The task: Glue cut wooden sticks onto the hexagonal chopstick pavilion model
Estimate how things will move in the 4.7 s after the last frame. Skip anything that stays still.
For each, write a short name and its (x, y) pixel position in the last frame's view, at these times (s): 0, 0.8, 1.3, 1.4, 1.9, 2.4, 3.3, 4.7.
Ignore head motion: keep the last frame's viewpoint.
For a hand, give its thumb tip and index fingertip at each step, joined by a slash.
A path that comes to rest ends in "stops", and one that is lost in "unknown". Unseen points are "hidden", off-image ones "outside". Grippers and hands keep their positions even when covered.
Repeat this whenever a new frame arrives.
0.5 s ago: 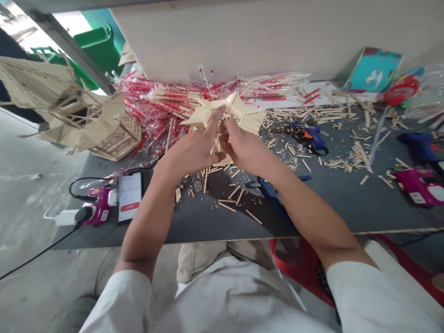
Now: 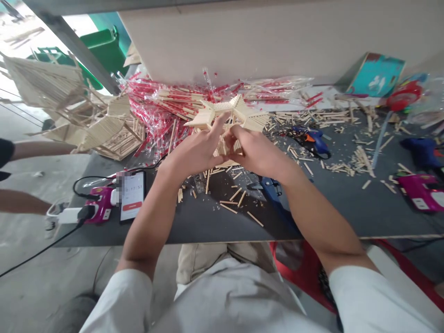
left hand: (223, 156)/(229, 113) (223, 158)/(231, 132) (222, 162)/(230, 135) (219, 163)/(228, 134) (207, 134)/(208, 141) (209, 137)/(213, 140) (217, 150)/(208, 158) (223, 148)/(202, 157)
right hand: (231, 154)/(229, 146) (270, 121)/(290, 92) (325, 87)/(317, 91) (296, 110)/(294, 113) (260, 169)/(245, 172) outside (230, 145)/(222, 145) (229, 147)/(220, 146)

